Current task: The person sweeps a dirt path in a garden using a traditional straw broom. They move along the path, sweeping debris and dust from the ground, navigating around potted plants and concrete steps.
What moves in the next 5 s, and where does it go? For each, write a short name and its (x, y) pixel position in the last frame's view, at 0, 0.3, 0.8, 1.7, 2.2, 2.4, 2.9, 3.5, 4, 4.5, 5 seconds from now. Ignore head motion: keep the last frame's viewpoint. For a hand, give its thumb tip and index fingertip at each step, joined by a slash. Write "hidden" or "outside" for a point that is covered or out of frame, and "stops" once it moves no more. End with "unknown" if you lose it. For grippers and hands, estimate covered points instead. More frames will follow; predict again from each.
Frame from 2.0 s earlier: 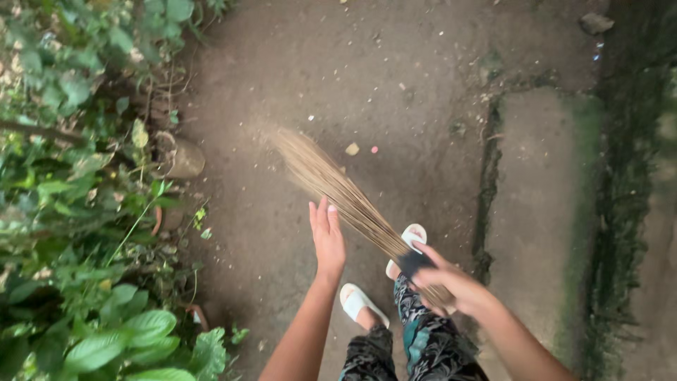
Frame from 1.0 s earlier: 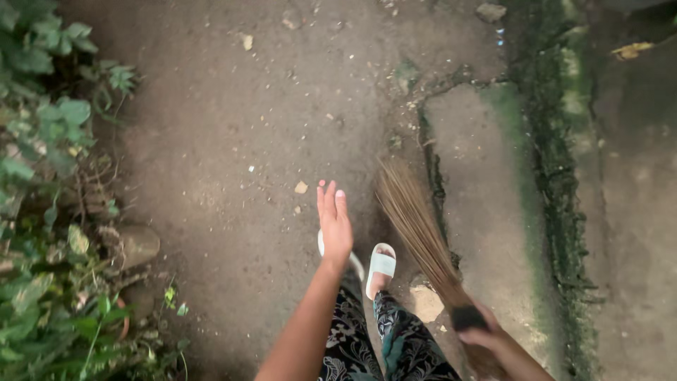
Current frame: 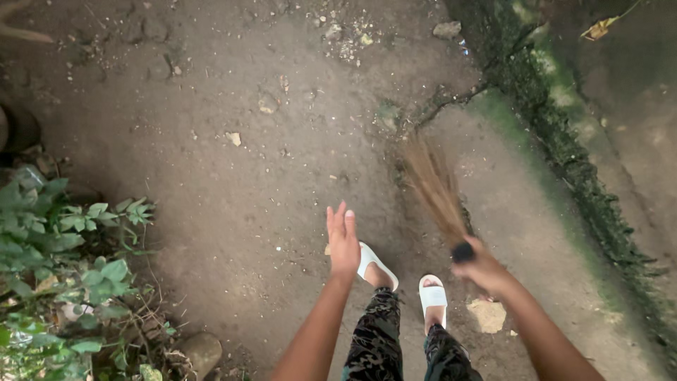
straw broom with black band: (444, 212) (410, 213) (448, 189) (471, 112) (398, 147) (399, 132) (374, 126) (381, 183) (422, 190) (336, 243) (448, 36)
left hand: (349, 215)/(343, 203) (352, 211)/(346, 199) (347, 201)/(340, 189) (343, 156)/(333, 147) (370, 139)/(357, 134) (358, 150)/(346, 145) (339, 159)/(327, 155) (312, 215)/(302, 208) (293, 246)/(284, 235) (302, 229)/(291, 217) (327, 116)/(315, 112)
right hand: (455, 273)/(466, 236) (458, 291)/(457, 241) (495, 253)/(492, 212) (497, 152)/(491, 129) (423, 193)/(415, 169) (480, 157)/(453, 127) (406, 167)/(397, 144) (392, 226)/(396, 195) (436, 253)/(445, 216) (424, 281)/(403, 252) (482, 97)/(483, 73)

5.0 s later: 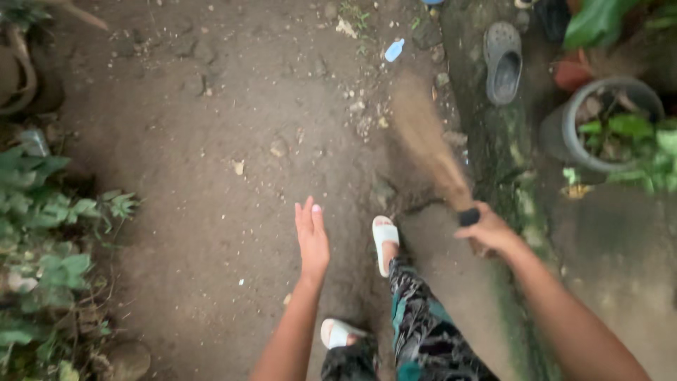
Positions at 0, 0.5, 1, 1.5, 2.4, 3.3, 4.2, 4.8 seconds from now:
straw broom with black band: (444, 169) (440, 128) (400, 114) (380, 113) (407, 169) (308, 175) (374, 83) (402, 6)
left hand: (315, 212)/(309, 200) (337, 155)/(330, 151) (342, 134)/(333, 131) (335, 130)/(325, 127) (294, 153)/(288, 148) (264, 182)/(259, 176) (250, 154)/(246, 150) (283, 55)/(275, 57)
right hand: (457, 233)/(466, 209) (505, 179)/(491, 142) (474, 159)/(456, 125) (440, 152)/(423, 123) (411, 215)/(419, 192) (389, 219)/(369, 180) (402, 136)/(411, 106) (449, 37)/(445, 20)

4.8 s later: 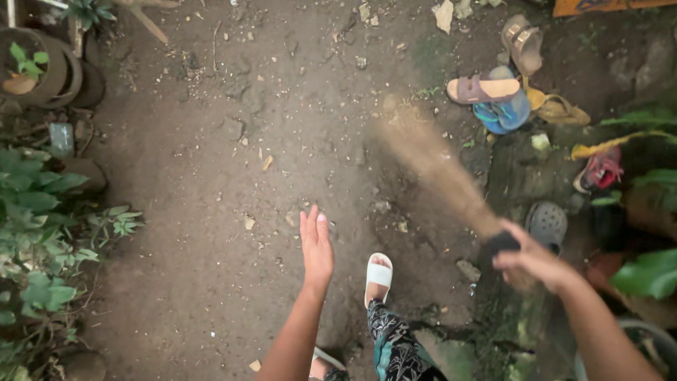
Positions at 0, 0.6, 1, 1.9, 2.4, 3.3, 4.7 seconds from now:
straw broom with black band: (457, 193) (401, 140) (341, 176) (290, 190) (283, 229) (215, 266) (217, 144)
left hand: (321, 220)/(313, 207) (313, 208)/(303, 200) (300, 208)/(291, 200) (263, 239)/(256, 231) (226, 237)/(224, 226) (180, 243)/(181, 232) (154, 163)/(154, 161)
right hand: (492, 260)/(494, 224) (468, 196)/(455, 158) (363, 210)/(357, 187) (353, 223)/(340, 195) (301, 269)/(308, 249) (274, 305)/(272, 267) (245, 162)/(250, 149)

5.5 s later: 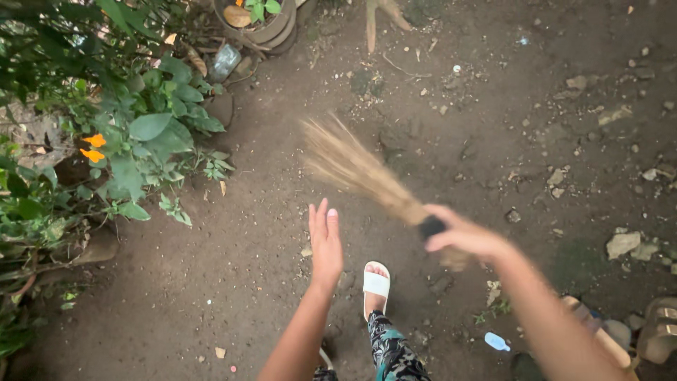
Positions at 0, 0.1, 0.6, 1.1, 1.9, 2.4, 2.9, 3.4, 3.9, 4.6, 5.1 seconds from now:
straw broom with black band: (386, 190) (411, 163) (353, 171) (339, 155) (315, 196) (289, 200) (346, 103) (287, 199) (262, 257) (234, 246) (326, 304)
left hand: (331, 214)/(324, 200) (324, 214)/(317, 201) (311, 221)/(304, 210) (297, 225)/(289, 214) (280, 235)/(272, 222) (244, 240)/(240, 228) (210, 255)/(209, 243) (209, 260)/(212, 248) (197, 265)/(201, 250) (166, 280)/(169, 265) (164, 283)/(168, 269)
right hand: (436, 246)/(432, 213) (457, 227)/(451, 187) (396, 217)/(383, 185) (348, 200)/(356, 177) (361, 248)/(363, 217) (298, 240)/(304, 215) (345, 149)/(354, 134) (318, 255)/(328, 217) (267, 306)/(278, 281) (234, 288)/(244, 268) (301, 339)/(324, 319)

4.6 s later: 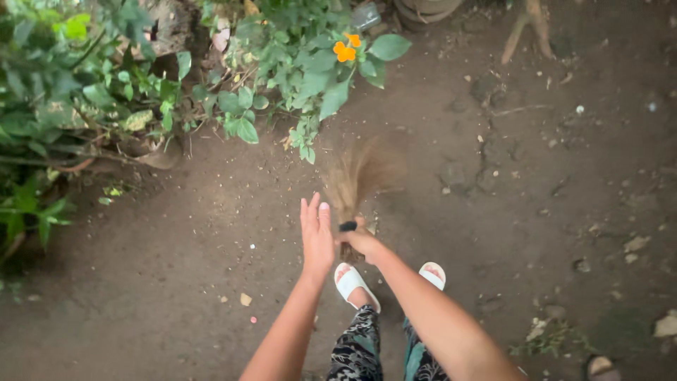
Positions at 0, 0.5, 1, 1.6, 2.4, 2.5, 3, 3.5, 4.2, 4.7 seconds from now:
straw broom with black band: (349, 199) (459, 283) (323, 242) (328, 262) (326, 219) (336, 217) (449, 108) (355, 163) (323, 223) (352, 184)
left hand: (323, 207)/(316, 195) (313, 210)/(307, 198) (303, 206)/(299, 194) (309, 216)/(304, 204) (302, 208)/(297, 195) (302, 206)/(297, 193) (278, 197)/(270, 188) (286, 193)/(276, 189) (266, 252)/(257, 251) (279, 279)/(272, 278)
right hand: (342, 240)/(349, 224) (429, 309)/(442, 297) (350, 307)/(356, 264) (328, 303)/(335, 287) (324, 259)/(327, 252) (361, 259)/(368, 239) (409, 146)/(438, 146) (407, 199)/(399, 175) (394, 257)/(379, 242) (390, 188)/(392, 184)

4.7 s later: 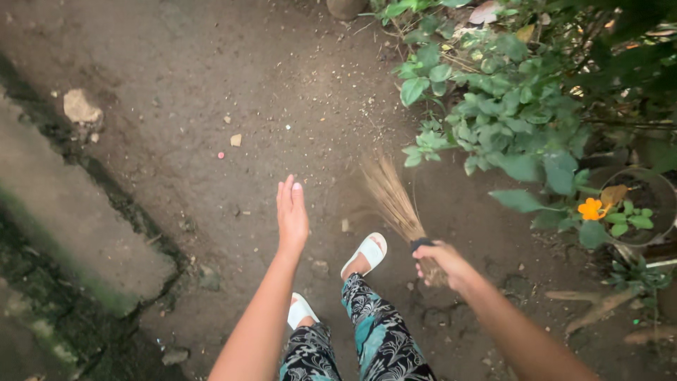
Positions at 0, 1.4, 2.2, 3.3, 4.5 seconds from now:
straw broom with black band: (403, 217) (382, 186) (367, 148) (233, 168) (270, 60)
left hand: (295, 188)/(290, 177) (275, 198)/(267, 189) (205, 179)/(203, 170) (158, 160)/(160, 152) (189, 53)/(185, 54)
right hand: (415, 256)/(417, 255) (396, 209)/(396, 210) (370, 169)/(372, 170) (222, 235)/(221, 240) (288, 80)/(291, 87)

